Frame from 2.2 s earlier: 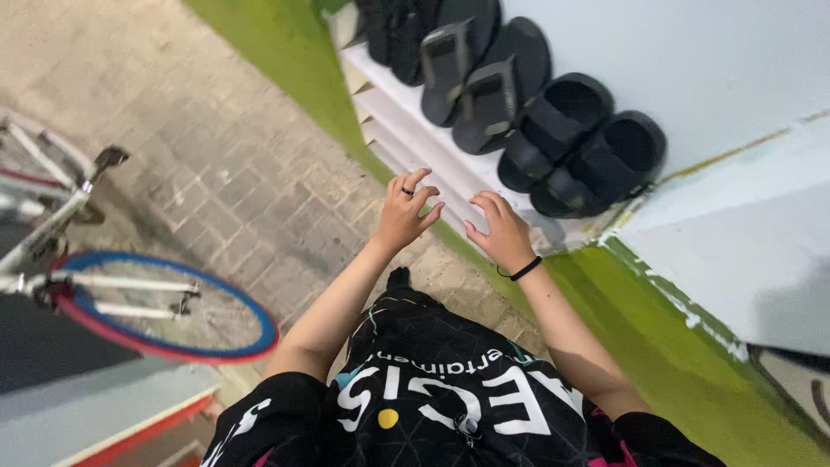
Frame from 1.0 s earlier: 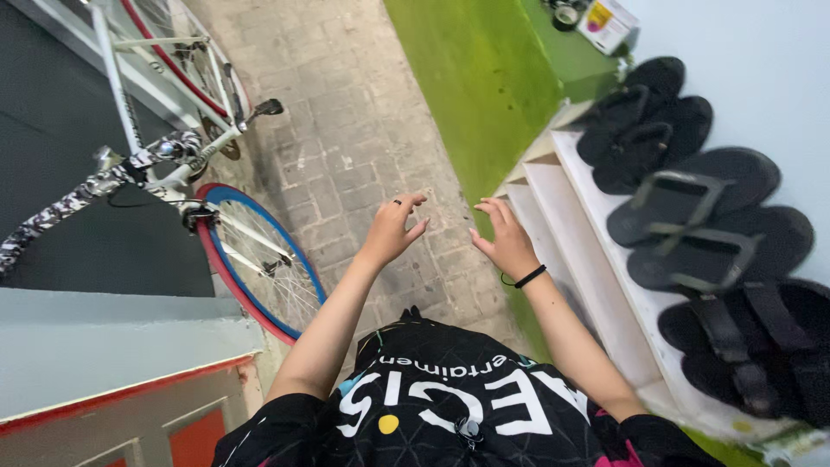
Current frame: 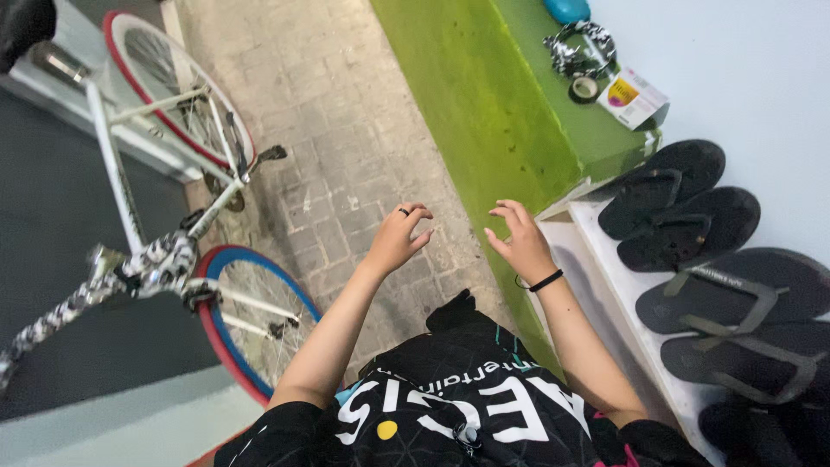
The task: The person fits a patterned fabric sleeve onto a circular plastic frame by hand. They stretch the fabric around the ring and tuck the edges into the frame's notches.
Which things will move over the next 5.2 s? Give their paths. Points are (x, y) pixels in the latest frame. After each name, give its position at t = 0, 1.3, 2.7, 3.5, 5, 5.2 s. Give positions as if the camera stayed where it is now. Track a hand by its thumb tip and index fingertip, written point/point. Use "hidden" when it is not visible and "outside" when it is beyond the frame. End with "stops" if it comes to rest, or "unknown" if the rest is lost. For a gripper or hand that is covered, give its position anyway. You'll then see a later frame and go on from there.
long black-and-white camouflage strip: (585, 47) (423, 125) (416, 230) (419, 251) (416, 246) (411, 242)
left hand: (430, 233)/(429, 217) (424, 154)/(428, 124) (413, 202)/(423, 196) (407, 251)/(412, 247) (417, 219)/(426, 209) (416, 219)/(420, 213)
right hand: (488, 233)/(495, 214) (436, 243)/(447, 227) (411, 234)/(428, 230) (474, 249)/(470, 235) (460, 253)/(461, 228) (461, 245)/(461, 221)

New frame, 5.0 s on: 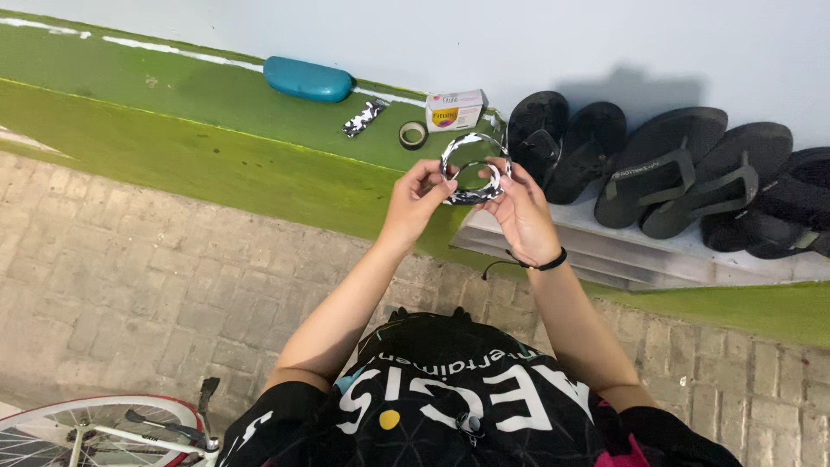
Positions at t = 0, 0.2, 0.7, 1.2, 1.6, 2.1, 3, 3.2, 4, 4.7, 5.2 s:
long black-and-white camouflage strip: (475, 171) (469, 176) (463, 178) (465, 186) (462, 189) (474, 208) (488, 200) (485, 201) (459, 194) (457, 230) (454, 225)
left hand: (452, 186)/(452, 173) (450, 190)/(449, 182) (452, 193)/(459, 186) (455, 200)/(466, 195) (455, 193)/(427, 141) (459, 196)/(460, 162) (457, 219)/(466, 212) (479, 220)/(470, 197) (460, 200)/(466, 186) (460, 209)/(468, 179) (459, 196)/(462, 173)
right hand: (507, 178)/(490, 162) (501, 174)/(485, 161) (489, 179)/(493, 160) (479, 188)/(488, 163) (476, 190)/(483, 166) (472, 197)/(475, 173) (512, 175)/(512, 166) (501, 179)/(502, 168) (471, 202)/(481, 159) (473, 183)/(470, 174) (472, 197)/(468, 177)

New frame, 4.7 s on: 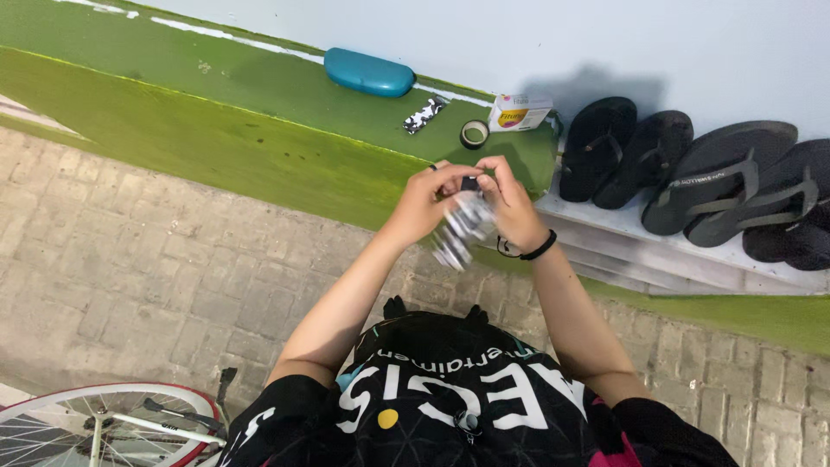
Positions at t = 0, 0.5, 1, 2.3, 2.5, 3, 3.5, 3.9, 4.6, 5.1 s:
long black-and-white camouflage strip: (463, 223) (460, 218) (454, 219) (450, 236) (465, 232) (452, 237) (471, 234) (473, 227) (465, 229) (476, 244)
left hand: (466, 203)/(476, 172) (465, 189)/(470, 166) (480, 206)/(479, 167) (461, 196)/(478, 180) (465, 200)/(476, 180) (468, 190)/(477, 172) (465, 198)/(479, 179) (472, 195)/(473, 167) (465, 211)/(466, 188) (484, 230)/(498, 202)
right hand: (480, 176)/(478, 167) (479, 191)/(475, 171) (485, 189)/(487, 166) (493, 181)/(485, 187) (492, 186)/(481, 188) (497, 181)/(479, 188) (484, 181)/(475, 181) (486, 189)/(476, 181) (483, 192)/(467, 188) (487, 213)/(468, 216)

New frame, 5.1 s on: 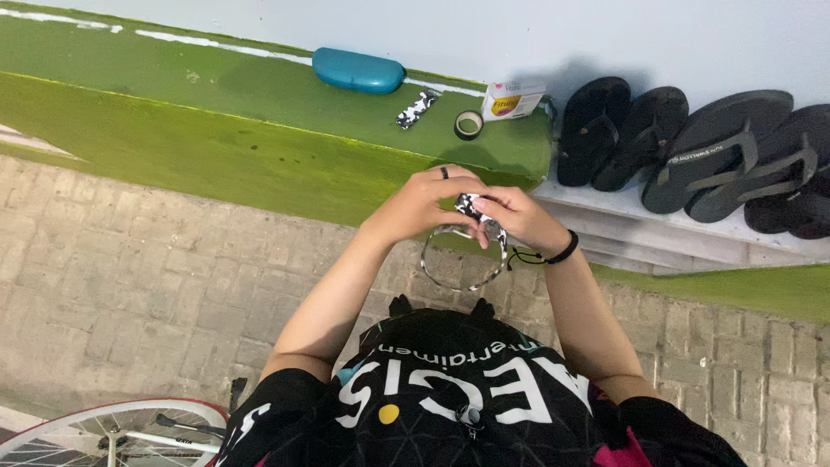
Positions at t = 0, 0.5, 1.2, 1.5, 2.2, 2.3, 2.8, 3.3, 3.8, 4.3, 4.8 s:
long black-and-white camouflage strip: (468, 236) (480, 233) (478, 245) (492, 253) (501, 232) (492, 238) (497, 237) (502, 234) (488, 233) (490, 233) (500, 228)
left hand: (475, 221)/(488, 191) (474, 221)/(491, 193) (477, 233)/(493, 209) (478, 239)/(500, 207) (483, 232)/(500, 205) (475, 226)/(497, 207) (478, 225)/(499, 206) (474, 235)/(495, 210) (468, 230)/(483, 211) (464, 232)/(483, 214) (477, 231)/(505, 206)
right hand: (479, 204)/(460, 208) (483, 211)/(465, 213) (473, 221)/(468, 224) (483, 224)/(471, 217) (490, 220)/(476, 215) (485, 217)/(476, 213) (488, 220)/(479, 214) (490, 213)/(476, 219) (479, 221)/(469, 217) (494, 211)/(475, 219) (496, 212)/(476, 206)

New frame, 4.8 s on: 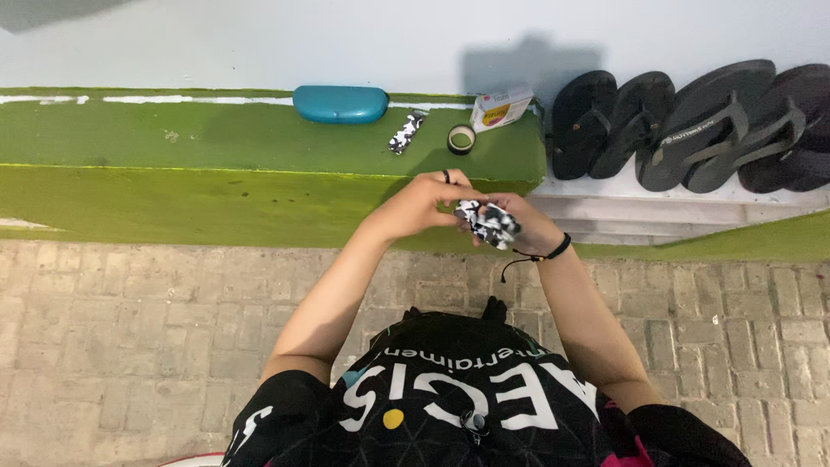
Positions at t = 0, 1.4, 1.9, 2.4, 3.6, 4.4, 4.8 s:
long black-and-white camouflage strip: (488, 222) (473, 222) (472, 226) (467, 216) (471, 196) (481, 175) (471, 165)
left hand: (465, 227)/(489, 199) (461, 231)/(474, 203) (461, 240)/(471, 213) (459, 227)/(469, 201) (463, 217)/(465, 191) (393, 132)/(396, 122) (401, 134)/(400, 122)
right hand: (481, 207)/(462, 204) (475, 211)/(459, 210) (471, 217)/(459, 215) (468, 215)/(462, 210) (463, 209)/(472, 190) (482, 190)/(491, 162) (474, 181)/(476, 151)

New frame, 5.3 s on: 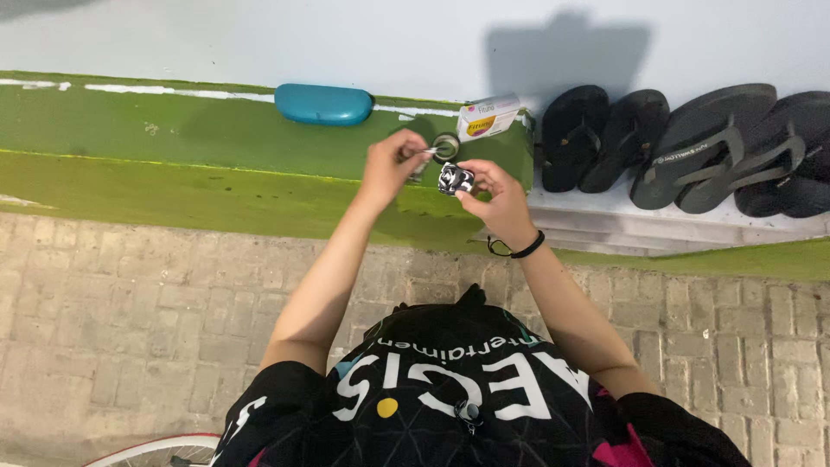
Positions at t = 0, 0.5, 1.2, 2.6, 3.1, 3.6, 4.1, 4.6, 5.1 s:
long black-and-white camouflage strip: (455, 180) (450, 185) (453, 187) (451, 217) (461, 203) (457, 183) (453, 183) (455, 189) (452, 197)
short black-and-white camouflage strip: (423, 158) (454, 164) hidden hidden hidden hidden hidden hidden hidden
black tape roll: (445, 147) (445, 147) (445, 147) (445, 147) (406, 180) (408, 172) (413, 165) (423, 163) (426, 172)
left hand: (426, 157)/(424, 151) (444, 163)/(454, 152) (457, 189)/(466, 169) (446, 236)/(461, 198) (419, 201)/(412, 184) (435, 196)/(423, 149) (436, 192)/(433, 149) (438, 186)/(441, 150) (455, 217)/(454, 156)
right hand: (458, 196)/(460, 167) (459, 195)/(470, 168) (463, 190)/(462, 173) (462, 213)/(445, 203) (469, 193)/(453, 196) (469, 168)/(449, 164) (453, 186)/(460, 164) (452, 186)/(460, 163) (461, 181)/(454, 169)

